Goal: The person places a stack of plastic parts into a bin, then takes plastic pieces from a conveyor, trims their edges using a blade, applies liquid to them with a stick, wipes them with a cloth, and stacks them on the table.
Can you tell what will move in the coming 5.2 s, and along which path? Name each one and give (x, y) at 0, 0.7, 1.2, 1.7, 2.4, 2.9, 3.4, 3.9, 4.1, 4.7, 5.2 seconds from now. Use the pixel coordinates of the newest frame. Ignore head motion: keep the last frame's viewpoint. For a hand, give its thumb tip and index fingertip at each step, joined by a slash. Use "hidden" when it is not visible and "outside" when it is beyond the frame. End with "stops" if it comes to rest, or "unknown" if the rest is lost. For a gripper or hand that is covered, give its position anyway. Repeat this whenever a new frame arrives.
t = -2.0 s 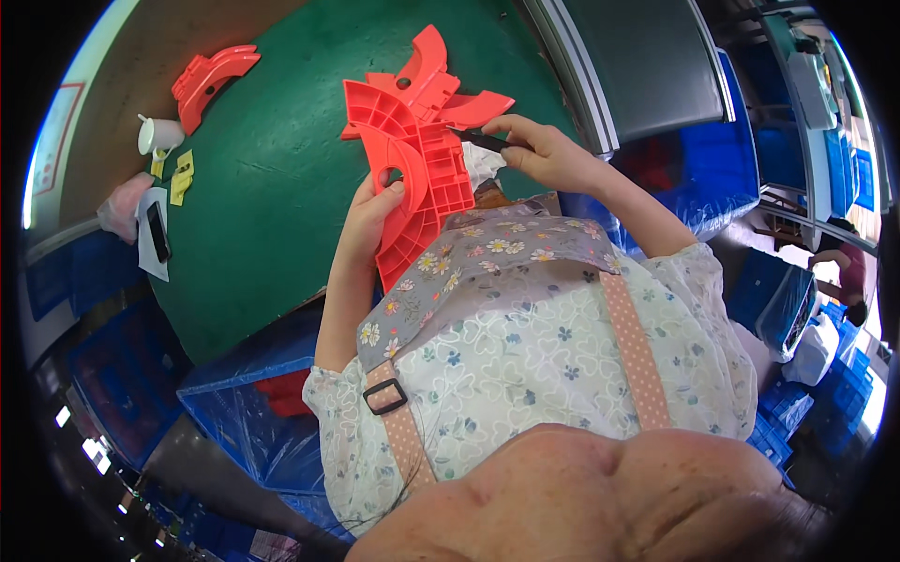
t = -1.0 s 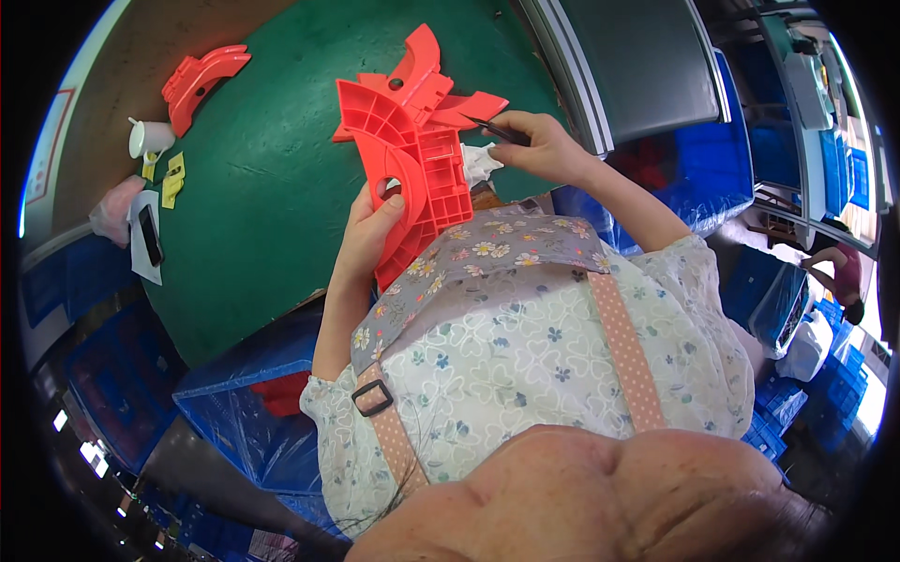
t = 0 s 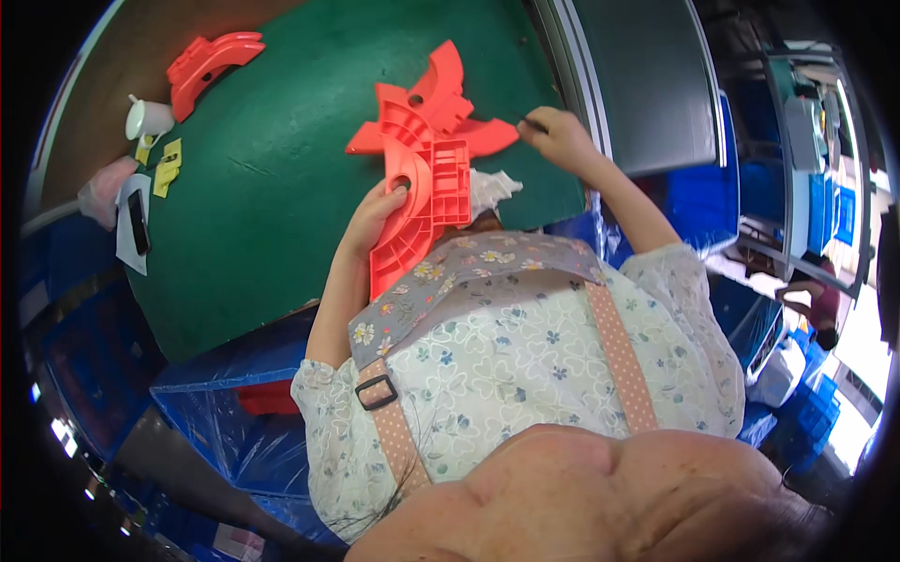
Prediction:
red curved plastic part: (419, 183) outside outside outside stops
red curved plastic part: (437, 96) (437, 96) (445, 93) (422, 105) (365, 123) (404, 161) (422, 175) (415, 198) (412, 196) (417, 178) (506, 142)
black trimming knife: (536, 126) outside outside (522, 19) (531, 44) (501, 20) (437, 162) (427, 174) (420, 174) (421, 151) (412, 148)
left hand: (403, 190)/(417, 171) (444, 189)/(442, 136) (432, 176)/(429, 136) (416, 192)/(398, 156) (337, 187)/(378, 173) (345, 141)/(409, 125) (367, 159)/(416, 131) (368, 169)/(412, 145) (363, 173)/(404, 149) (378, 172)/(410, 145) (404, 159)/(406, 137)
right hand: (522, 131)/(522, 124) outside outside (497, 26)/(502, 31) (504, 51)/(505, 50) (481, 37)/(474, 39) (451, 172)/(433, 148) (436, 183)/(423, 163) (432, 183)/(418, 163) (401, 171)/(404, 169) (419, 167)/(417, 165)

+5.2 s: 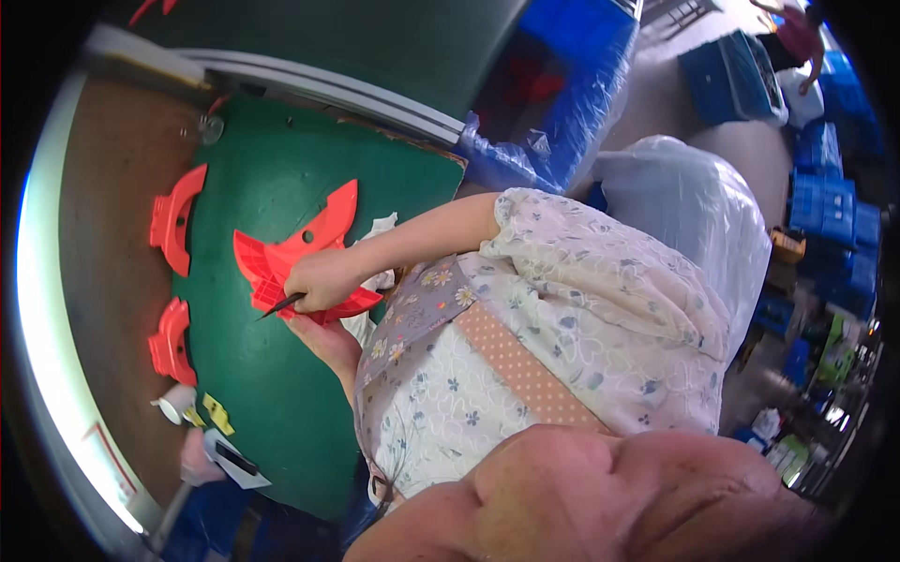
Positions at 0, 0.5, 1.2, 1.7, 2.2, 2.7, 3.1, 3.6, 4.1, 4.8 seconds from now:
red curved plastic part: (281, 281) (282, 248) (247, 282) (245, 279) (244, 283) (242, 284) (175, 288) (170, 246) stops
red curved plastic part: (318, 236) (318, 236) (318, 236) (318, 236) (318, 236) (318, 236) (318, 236) (305, 257) (301, 246) (239, 232)
black trimming knife: (287, 302) (315, 252) (308, 202) (345, 149) (271, 259) (270, 219) (333, 163) (338, 232) (347, 223) (328, 206)
left hand: (287, 318)/(283, 292) (309, 271)/(288, 257) (250, 301)/(252, 264) (246, 305)/(256, 260) (248, 300)/(259, 255) (247, 284)/(257, 249) (222, 272)/(200, 283) (186, 205)/(172, 224) (204, 244)/(196, 246) (314, 265)/(255, 253)
right hand: (301, 309)/(305, 304) (316, 265)/(317, 259) (308, 228)/(319, 232) (332, 168)/(338, 173) (280, 262)/(281, 245) (271, 232)/(277, 230) (328, 180)/(339, 177) (358, 232)/(328, 219) (363, 226)/(341, 211) (304, 190)/(295, 197)

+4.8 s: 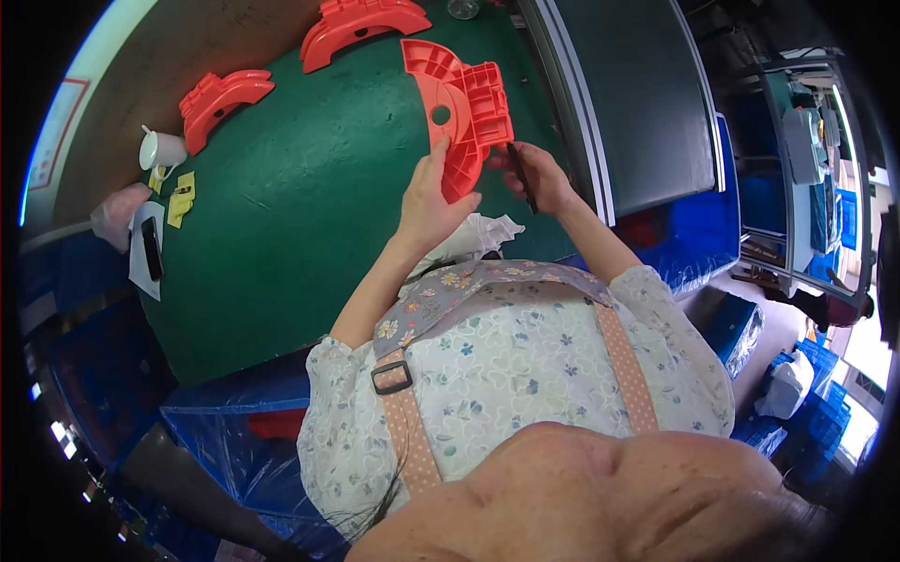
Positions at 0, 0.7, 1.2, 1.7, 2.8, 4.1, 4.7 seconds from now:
red curved plastic part: (461, 112) (460, 128) (366, 151) (335, 162) (384, 180) (258, 132) (238, 101)
black trimming knife: (522, 176) (526, 119) (437, 162) (410, 189) hidden (485, 173) (487, 181)
left hand: (474, 198)/(444, 136) (420, 212)/(392, 166) (400, 192)/(375, 162) (317, 193)/(334, 154) (340, 176)/(379, 156) (218, 142)/(243, 124) (215, 121)/(229, 117)
right hand: (525, 149)/(503, 140) (498, 103)/(482, 103) (414, 156)/(416, 155) (393, 177)/(393, 187) (442, 181)/(434, 167) (480, 182)/(487, 189) (486, 185)/(489, 173)

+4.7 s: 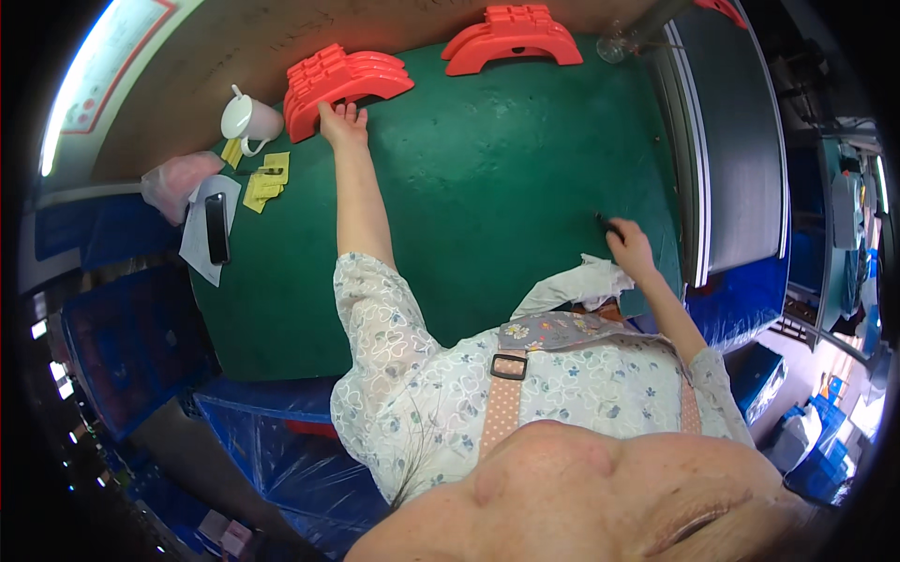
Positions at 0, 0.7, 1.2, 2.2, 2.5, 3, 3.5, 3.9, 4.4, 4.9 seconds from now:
red curved plastic part: (345, 84) (344, 84) (372, 106) (551, 185) (547, 182) (558, 201) (560, 223) (572, 214) (580, 212) (581, 214)
black trimming knife: (612, 228) (615, 223) (619, 213) (586, 216) (590, 214) (600, 216) (587, 233) (615, 231) (607, 245) (608, 246)
left hand: (316, 102)/(329, 100) (324, 93)/(287, 89) (365, 120)/(351, 119) (542, 206)/(540, 202) (542, 207)/(540, 203) (556, 220)/(556, 212) (561, 233)/(559, 224) (566, 232)/(564, 225) (572, 241)/(572, 233) (573, 242)/(577, 235)
right hand: (611, 232)/(613, 220) (619, 231)/(617, 213) (620, 220)/(618, 200) (596, 233)/(589, 208) (597, 232)/(591, 205) (593, 223)/(590, 209) (591, 228)/(593, 219) (617, 232)/(606, 237) (613, 249)/(599, 258) (615, 252)/(603, 259)

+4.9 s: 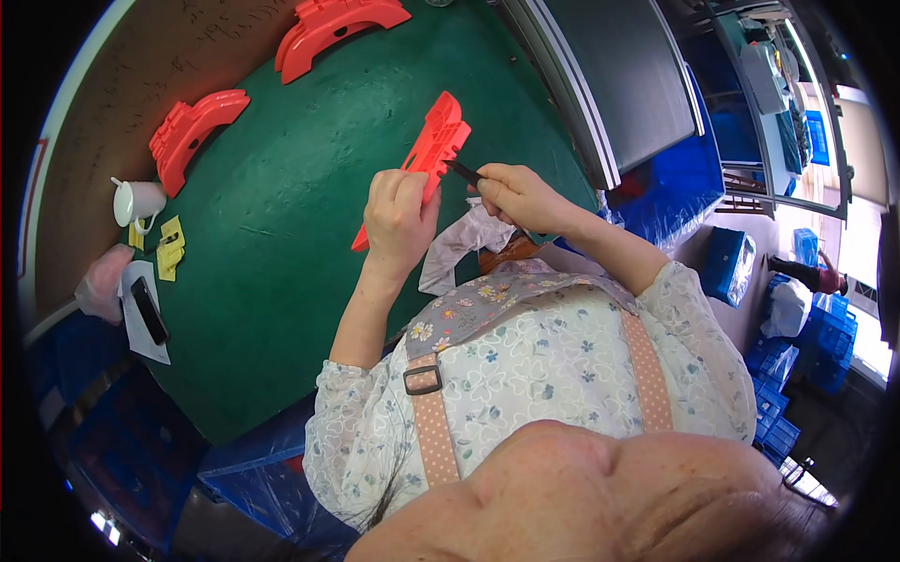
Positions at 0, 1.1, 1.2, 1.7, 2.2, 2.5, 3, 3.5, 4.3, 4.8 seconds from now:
red curved plastic part: (426, 157) (422, 157) (422, 157) (423, 157) (437, 163) (438, 166) (431, 155) (426, 155) (400, 189) (413, 218)
black trimming knife: (474, 178) (488, 162) (490, 166) (495, 160) (481, 163) (480, 173) (484, 165) (489, 172) (519, 150) (519, 150)
white cloth rag: (465, 236) (465, 236) (465, 236) (465, 236) (465, 236) (465, 236) (465, 236) (465, 236) (455, 234) (432, 195)
right hand: (481, 182)/(475, 194) (502, 174)/(495, 158) (502, 178)/(496, 162) (501, 172)/(496, 158) (489, 176)/(480, 158) (489, 184)/(479, 165) (494, 179)/(486, 162) (502, 184)/(494, 171) (480, 222)/(473, 207) (425, 180)/(419, 165)

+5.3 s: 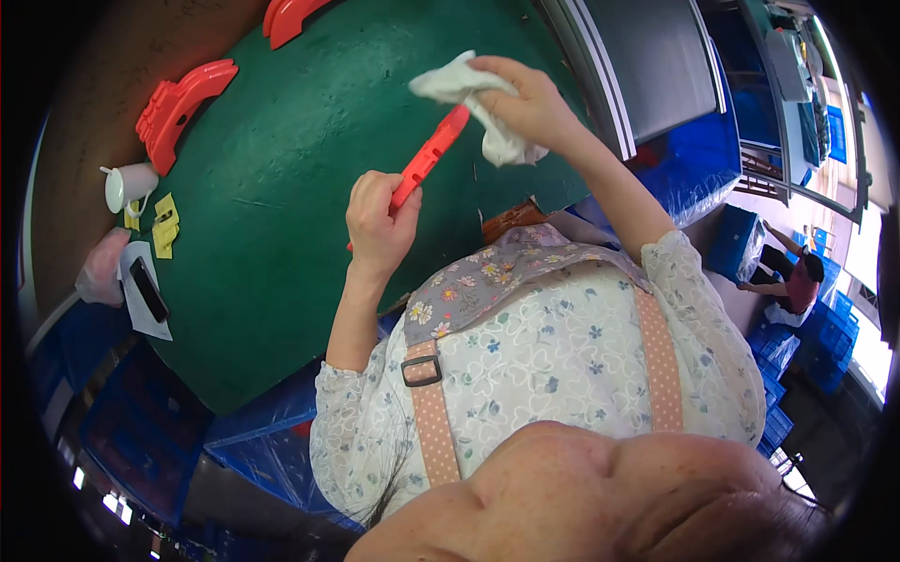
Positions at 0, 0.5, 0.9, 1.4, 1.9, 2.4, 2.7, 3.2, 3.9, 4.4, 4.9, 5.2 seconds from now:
red curved plastic part: (419, 166) (409, 185) (379, 166) (404, 202) (466, 240) (449, 224) (456, 204) (476, 202) (480, 184) (483, 164) (496, 156) (477, 157)
white cloth rag: (481, 101) (429, 164) (473, 180) (514, 190) stops
left hand: (415, 187)/(405, 186) (413, 192)/(403, 188) (372, 189)/(362, 192) (418, 205)/(404, 208) (477, 230)/(464, 238) (461, 244)/(441, 257) (442, 220)/(395, 197) (465, 202)/(416, 176) (462, 174)/(447, 152) (457, 151)/(434, 139) (473, 148)/(439, 130) (452, 138)/(455, 127)
right hand: (482, 99)/(471, 68) (460, 197)/(456, 185) (481, 175)/(474, 163) (433, 173)/(409, 169) (477, 215)/(469, 212) (485, 196)/(474, 199) (501, 194)/(475, 198) (516, 196)/(485, 203) (511, 183)/(484, 181) (524, 158)/(517, 154) (538, 156)/(532, 155) (548, 145)/(544, 147)

